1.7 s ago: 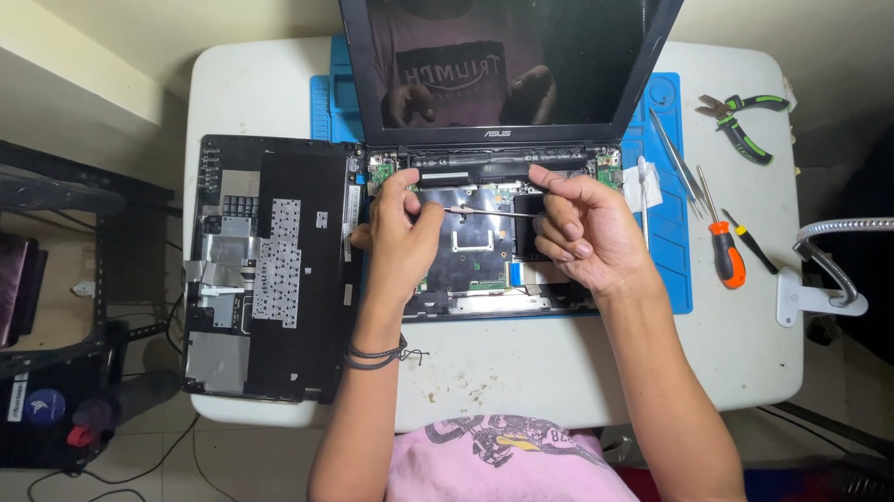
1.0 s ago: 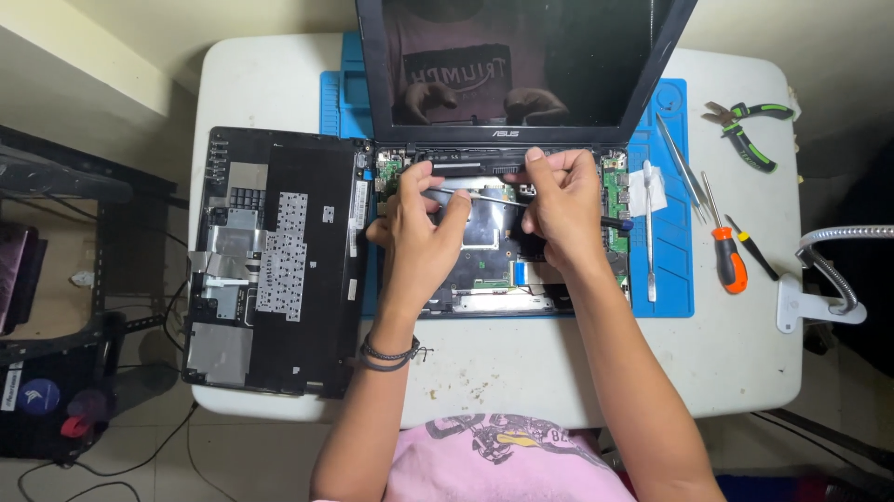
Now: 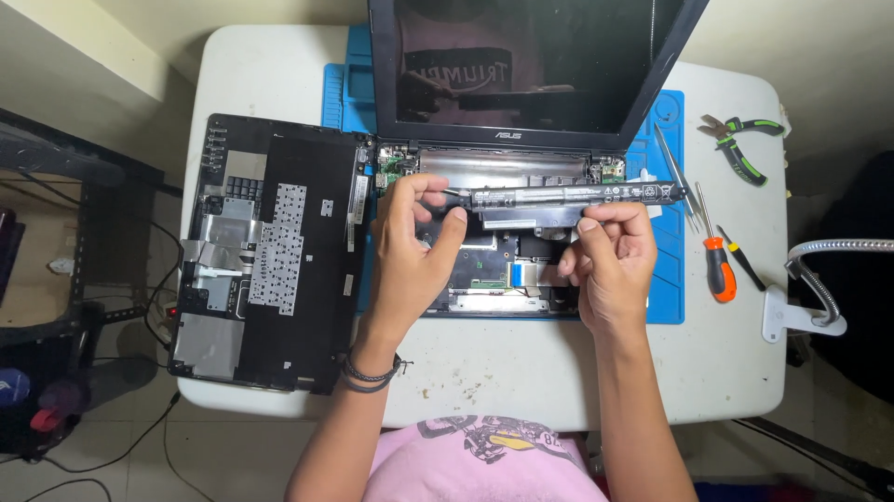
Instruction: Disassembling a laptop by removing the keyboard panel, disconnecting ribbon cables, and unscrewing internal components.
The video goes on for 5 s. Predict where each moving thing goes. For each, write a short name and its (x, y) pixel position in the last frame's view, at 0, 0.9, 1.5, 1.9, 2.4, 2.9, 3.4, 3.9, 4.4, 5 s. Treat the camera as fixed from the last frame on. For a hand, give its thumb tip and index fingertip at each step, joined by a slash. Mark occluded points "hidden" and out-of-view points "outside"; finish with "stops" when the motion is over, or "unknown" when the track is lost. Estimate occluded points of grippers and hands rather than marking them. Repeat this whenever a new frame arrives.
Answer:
long black laptop battery: (559, 197) (538, 225) (429, 213) (341, 230) (314, 232) (320, 234) (317, 246) stops
black screwdriver with blue cap: (538, 218) (538, 218) (538, 218) (538, 218) (538, 218) (538, 218) (538, 206) (581, 212) (608, 197) (734, 229)
left hand: (457, 213)/(444, 191) (518, 284)/(507, 216) (422, 266)/(399, 205) (352, 278)/(314, 229) (330, 273)/(287, 229) (333, 267)/(284, 220) (439, 252)/(428, 203) (475, 221)/(480, 217) (498, 226)/(506, 207) (529, 241)/(530, 192)
right hand: (585, 221)/(594, 216) (555, 239)/(565, 240) (457, 242)/(467, 206) (379, 272)/(350, 239) (342, 264)/(301, 249) (410, 249)/(381, 232) (553, 210)/(549, 210) (580, 218)/(603, 195) (603, 190)/(574, 190) (723, 210)/(688, 207)

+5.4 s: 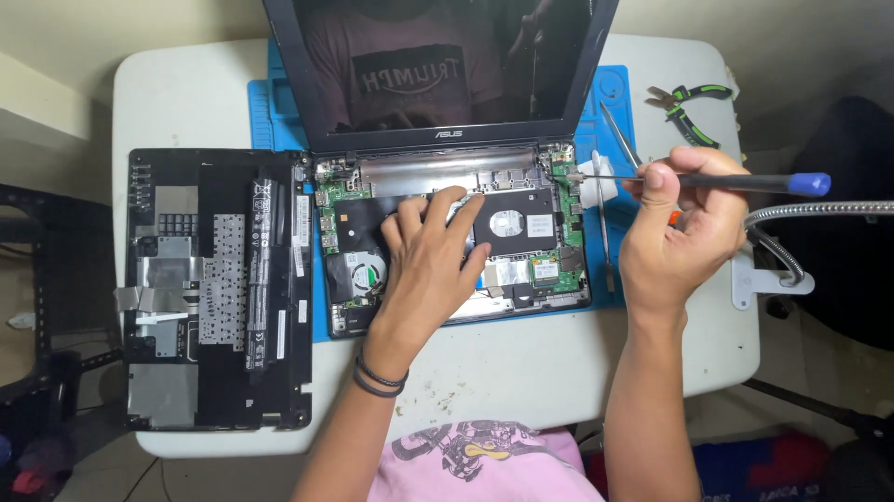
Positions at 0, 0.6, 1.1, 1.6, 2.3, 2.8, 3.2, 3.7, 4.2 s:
black screwdriver with blue cap: (691, 180) (696, 151) (696, 152) (687, 151) (636, 123) (650, 97) (658, 92) (648, 107) (655, 97)
left hand: (483, 246)/(480, 202) (483, 247)/(480, 203) (483, 246)/(479, 202) (484, 247)/(481, 202) (637, 136)/(680, 73) (692, 74)/(665, 80) (670, 90)/(695, 53) (684, 103)/(664, 102) (668, 100)/(678, 76)
right hand: (668, 164)/(678, 158) (671, 135)/(667, 143) (670, 137)/(662, 143) (661, 138)/(651, 147) (616, 140)/(640, 182) (618, 117)/(631, 115) (630, 108)/(599, 119) (632, 114)/(629, 112) (647, 111)/(621, 97)

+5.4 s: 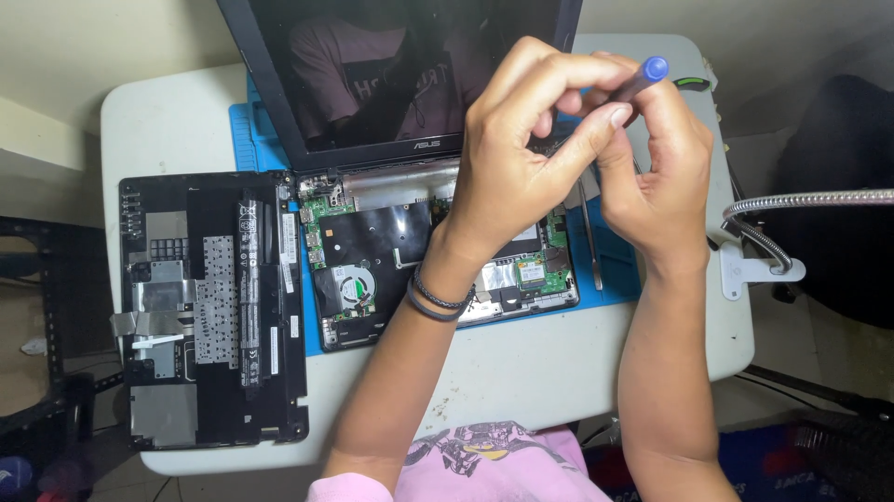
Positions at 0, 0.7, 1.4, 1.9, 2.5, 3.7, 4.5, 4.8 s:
black screwdriver with blue cap: (613, 100) (678, 140) (664, 150) (682, 155) (657, 154) (645, 128) stops
left hand: (615, 108)/(619, 86) (501, 181)/(511, 144) (470, 186)/(478, 180) (519, 177)/(535, 155) (549, 166)/(566, 157) (650, 137)/(679, 101) (647, 130)/(669, 91) (655, 138)/(669, 88)
right hand: (601, 110)/(592, 81) (657, 137)/(671, 123) (642, 151)/(659, 138) (664, 153)/(673, 140) (645, 149)/(641, 143) (627, 145)/(590, 151) (634, 133)/(611, 142) (641, 128)/(614, 126)

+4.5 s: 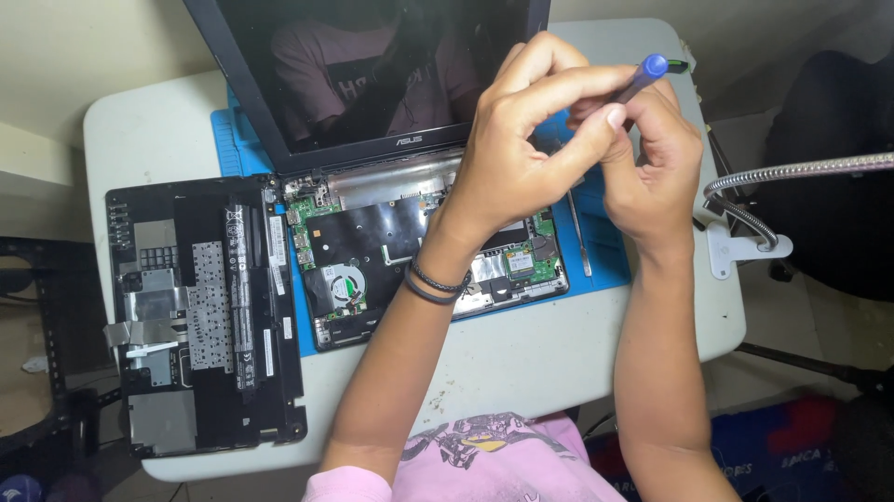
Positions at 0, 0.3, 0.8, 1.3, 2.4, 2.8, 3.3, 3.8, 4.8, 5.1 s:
black screwdriver with blue cap: (615, 100) (612, 101) (606, 104) (613, 100) (681, 96) (673, 105) (608, 124) (646, 143) (619, 164) (618, 168)
left hand: (614, 109)/(632, 69) (623, 116)/(631, 65) (621, 109)/(603, 102) (612, 106)/(623, 69) (497, 186)/(510, 154) (432, 183)/(436, 172) (493, 200)/(486, 191) (496, 204)/(498, 184) (654, 172)/(689, 98) (680, 179)/(667, 158)
right hand: (603, 114)/(584, 124) (611, 108)/(585, 108) (583, 120)/(590, 103) (599, 115)/(615, 101) (666, 103)/(696, 59) (670, 101)/(700, 68) (603, 126)/(622, 93) (644, 143)/(652, 122) (617, 172)/(600, 186) (608, 171)/(606, 179)

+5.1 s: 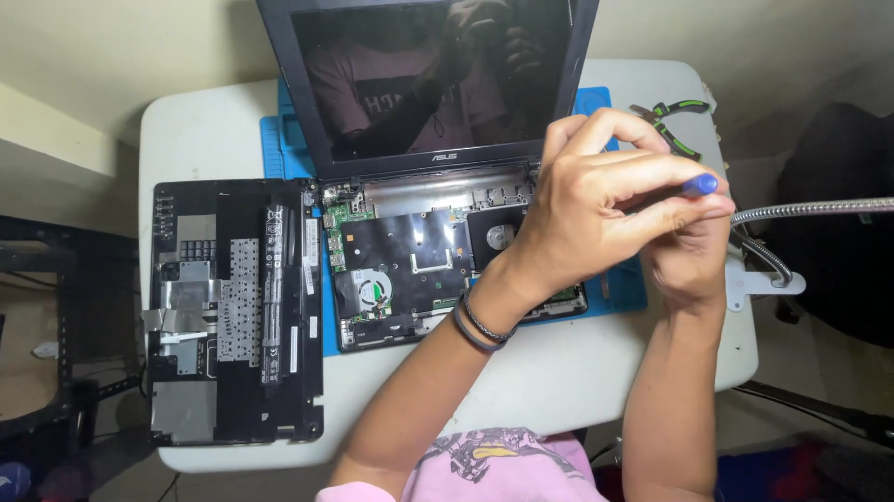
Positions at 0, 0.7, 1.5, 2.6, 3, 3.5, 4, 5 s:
black screwdriver with blue cap: (654, 195) (660, 198) (659, 195) (649, 193) (653, 194) (715, 195) (555, 178) (554, 182)
left hand: (716, 208)/(705, 189) (687, 193)/(727, 169) (671, 197)/(715, 170) (693, 192)/(698, 173) (697, 194)/(681, 184) (519, 215)/(534, 184) (446, 213)/(451, 196) (454, 204)/(462, 175)
right hand: (641, 198)/(639, 206) (656, 197)/(635, 223) (659, 197)/(637, 211) (645, 194)/(632, 206) (628, 201)/(639, 203) (693, 193)/(703, 172) (598, 165)/(605, 153) (593, 174)/(590, 166)

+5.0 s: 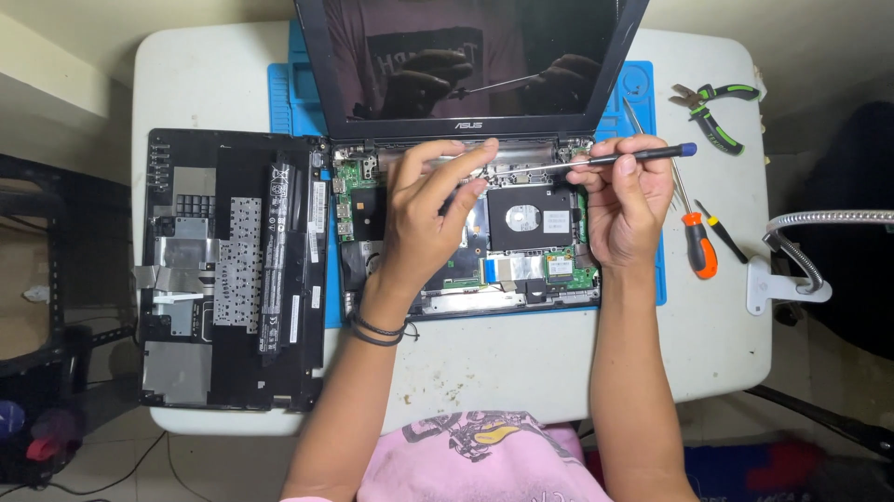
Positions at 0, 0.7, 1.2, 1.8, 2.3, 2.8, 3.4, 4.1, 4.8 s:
black screwdriver with blue cap: (587, 163) (569, 106) (563, 105) (564, 113) (606, 145) (606, 157) (611, 162) (650, 196) (768, 249)
left hand: (480, 179)/(492, 148) (472, 179)/(482, 176) (469, 177)/(480, 176) (472, 181)/(478, 182) (502, 195)/(508, 195) (507, 203)/(514, 203) (510, 204)/(517, 206) (543, 225)/(547, 224) (577, 261)/(563, 256)
right hand: (633, 158)/(628, 148) (588, 209)/(591, 198) (581, 261)/(576, 256) (573, 259)/(579, 264) (569, 255)/(582, 260) (566, 253)/(576, 258) (585, 240)/(587, 240) (644, 221)/(633, 189) (751, 235)/(745, 231)

